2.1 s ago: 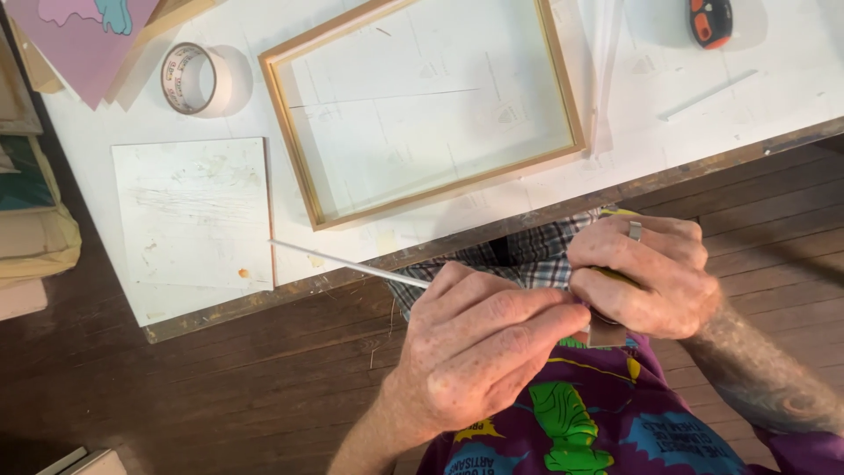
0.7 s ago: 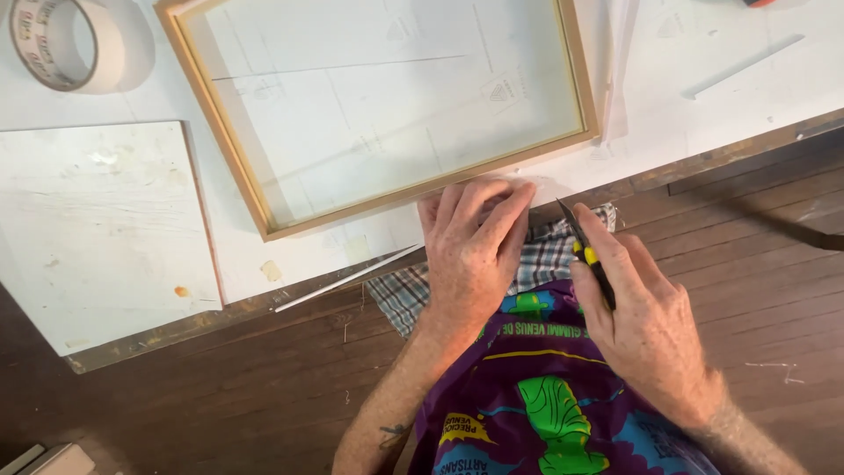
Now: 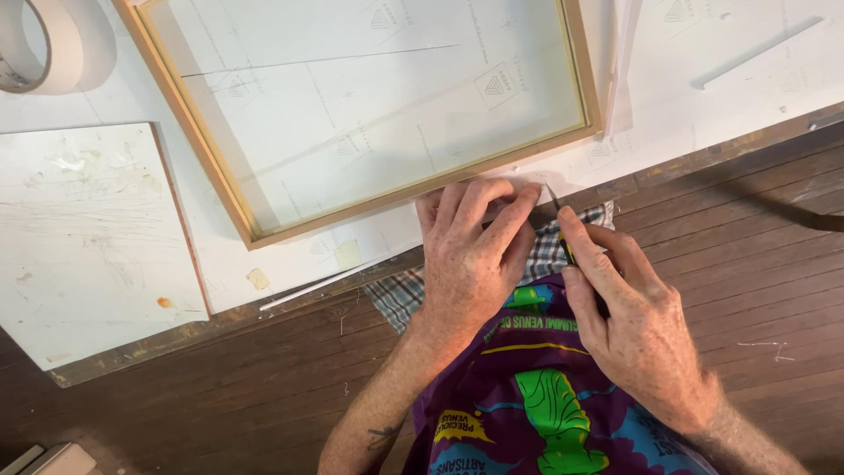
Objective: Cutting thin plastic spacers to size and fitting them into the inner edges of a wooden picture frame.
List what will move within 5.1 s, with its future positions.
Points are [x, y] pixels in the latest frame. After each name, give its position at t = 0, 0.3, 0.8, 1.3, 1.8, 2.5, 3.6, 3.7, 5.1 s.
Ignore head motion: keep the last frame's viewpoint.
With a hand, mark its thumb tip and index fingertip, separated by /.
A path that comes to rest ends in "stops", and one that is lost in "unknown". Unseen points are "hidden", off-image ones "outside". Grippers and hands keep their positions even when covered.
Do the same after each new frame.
long thin white plastic spacer: [396, 256] [394, 257] [400, 255] [396, 256] [394, 255] [397, 257] [401, 260] [399, 256] [335, 401]
yellow and black utility knife: [575, 256] [571, 250] [570, 251] [578, 244] [570, 254] [578, 244] [575, 254] [596, 255] [613, 341]
left hand: [515, 211]/[535, 188] [511, 212]/[538, 188] [528, 208]/[540, 190] [525, 206]/[540, 191] [529, 205]/[539, 188] [528, 211]/[539, 189] [522, 211]/[537, 190] [518, 212]/[536, 188] [524, 412]/[532, 395]
right hand: [570, 272]/[565, 214] [566, 271]/[560, 214] [568, 275]/[561, 216] [564, 278]/[558, 218] [569, 277]/[568, 211] [563, 276]/[558, 214] [576, 279]/[570, 208] [594, 281]/[598, 209] [541, 400]/[563, 361]

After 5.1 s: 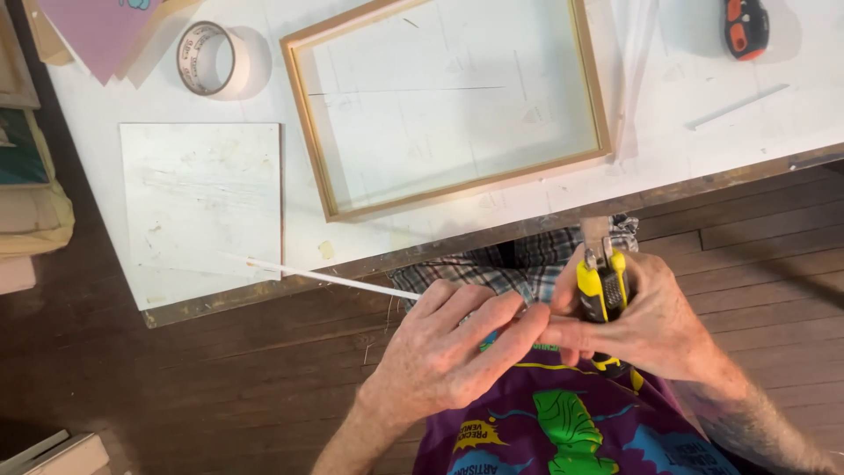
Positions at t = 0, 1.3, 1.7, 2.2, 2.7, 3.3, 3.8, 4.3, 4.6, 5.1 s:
long thin white plastic spacer: [390, 292] [432, 323] [430, 322] [430, 330] [441, 319] [428, 284] [424, 232] stops
yellow and black utility knife: [603, 293] [602, 368] [625, 336] [615, 332] [630, 362] [644, 300] [583, 263] [581, 261] [568, 260] [562, 255]
left hand: [525, 316]/[533, 310] [550, 368]/[576, 347] [586, 382]/[594, 361] [595, 376]/[598, 359] [582, 352]/[607, 341] [558, 291]/[564, 277] [524, 219]/[538, 197] [526, 221]/[543, 201] [530, 217]/[543, 201] [526, 211]/[547, 204]
right hand: [542, 336]/[563, 310] [573, 382]/[581, 335] [588, 389]/[590, 340] [598, 391]/[591, 341] [602, 373]/[599, 328] [610, 292]/[622, 274] [584, 275]/[578, 222] [569, 271]/[567, 227] [566, 277]/[565, 227] [562, 274]/[559, 222]

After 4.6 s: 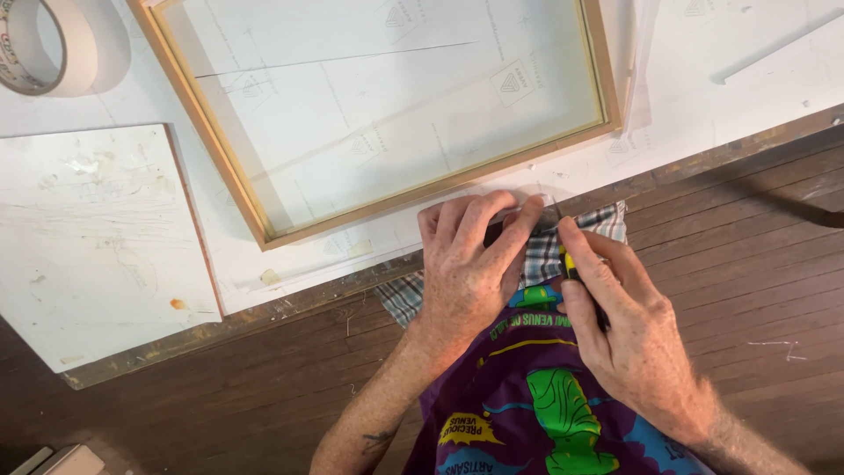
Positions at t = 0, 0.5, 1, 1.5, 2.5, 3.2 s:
yellow and black utility knife: [572, 267] [564, 260] [578, 248] [579, 246] [583, 249] [694, 263]
right hand: [570, 285]/[566, 226] [564, 280]/[559, 221] [562, 282]/[560, 222] [564, 291]/[556, 217] [565, 286]/[559, 219] [708, 247]/[716, 167]

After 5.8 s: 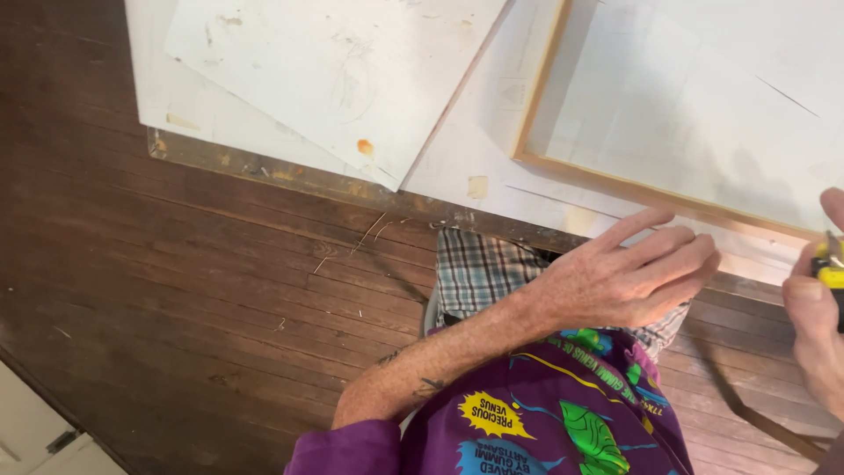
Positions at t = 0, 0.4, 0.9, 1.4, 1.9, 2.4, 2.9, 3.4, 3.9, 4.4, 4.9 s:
yellow and black utility knife: [831, 270] [536, 224] [481, 212] [487, 210] [485, 210] [483, 208] [477, 205] [481, 207] [480, 208] [474, 205] [470, 208]
left hand: [701, 273]/[704, 260] [447, 231]/[431, 226] [406, 207]/[388, 194] [389, 200]/[385, 191] [389, 203]/[384, 187] [388, 201]/[384, 187] [390, 202]/[384, 188] [392, 201]/[385, 188] stops
right hand: [785, 274]/[822, 206] [536, 262]/[488, 216] [477, 235]/[428, 200] [487, 234]/[434, 204] [490, 233]/[434, 203] [483, 233]/[427, 200] [481, 224]/[423, 200] [482, 234]/[426, 200] [480, 233]/[427, 200] [478, 223]/[421, 198] [478, 219]/[418, 199]

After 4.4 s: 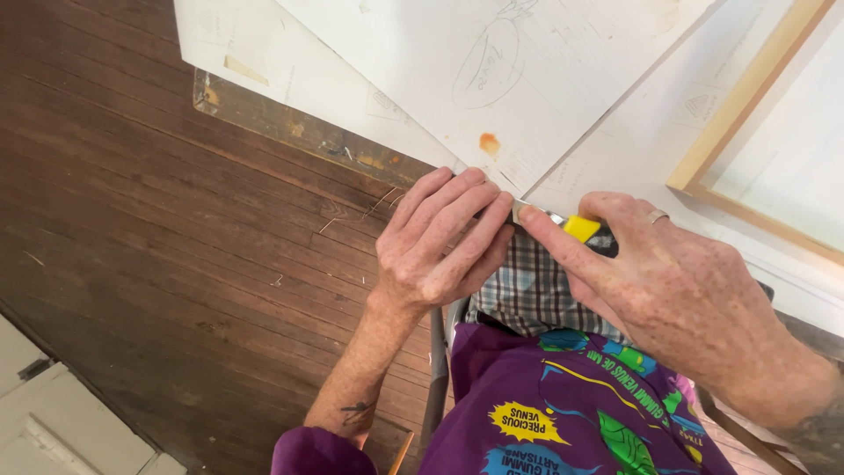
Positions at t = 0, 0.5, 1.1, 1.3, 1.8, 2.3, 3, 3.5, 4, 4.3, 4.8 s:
yellow and black utility knife: [595, 235] [592, 239] [592, 247] [617, 261] [829, 339] [833, 314] [822, 300] [828, 299] [812, 299] [806, 297] [831, 322]
small sliver of white tape: hidden [517, 197] [499, 191] [524, 211] [723, 288] [720, 275] [712, 261] [719, 259] [711, 259] [714, 258] hidden
left hand: [510, 220]/[510, 200] [505, 220]/[509, 200] [505, 223]/[502, 208] [512, 226]/[510, 221] [653, 239]/[675, 240] [697, 277]/[708, 262] [701, 268]/[715, 257] [701, 273]/[722, 258] [703, 267]/[722, 253] [701, 277]/[725, 255] [686, 274]/[736, 255]
right hand: [589, 254]/[530, 216] [593, 250]/[530, 218] [585, 249]/[525, 224] [607, 268]/[552, 241] [815, 362]/[763, 320] outside/[760, 294] [813, 297]/[742, 281] [782, 308]/[746, 278] [804, 299]/[739, 276] [811, 303]/[741, 269] [818, 335]/[767, 285]

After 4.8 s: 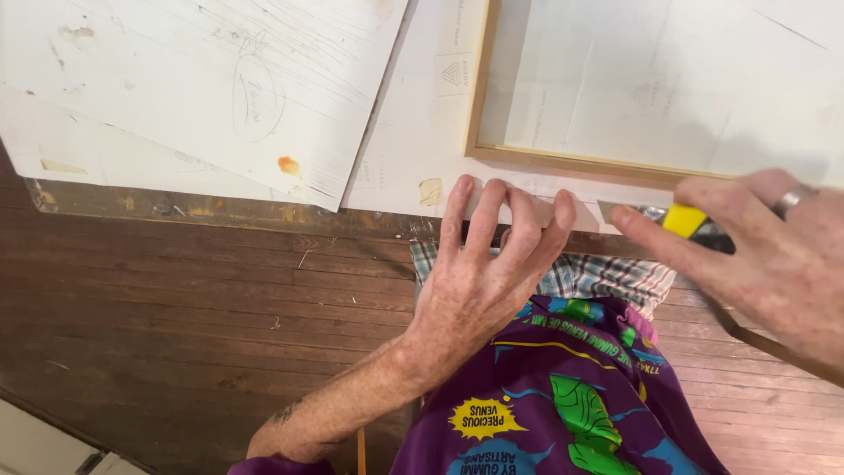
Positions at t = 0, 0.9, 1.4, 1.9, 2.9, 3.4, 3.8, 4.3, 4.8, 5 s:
yellow and black utility knife: [699, 228] [631, 224] [751, 262] outside [399, 293] [364, 228] [347, 190] [337, 168] stops
roll of white tape: hidden hidden outside outside [262, 355] [259, 328] [273, 325] hidden hidden hidden
left hand: [525, 226]/[560, 195] [521, 222]/[534, 194] [488, 164]/[498, 143] outside [332, 353]/[310, 327] [322, 320]/[292, 287] [322, 303]/[291, 271] [314, 255]/[312, 234] [321, 258]/[319, 227] [319, 253]/[314, 232]
right hand: [700, 244]/[628, 210] [624, 239]/[577, 197] [731, 274]/[724, 182] [749, 145]/[814, 24] [335, 317]/[332, 282] [316, 262]/[320, 237] [314, 226]/[317, 200] [319, 200]/[311, 176] stops

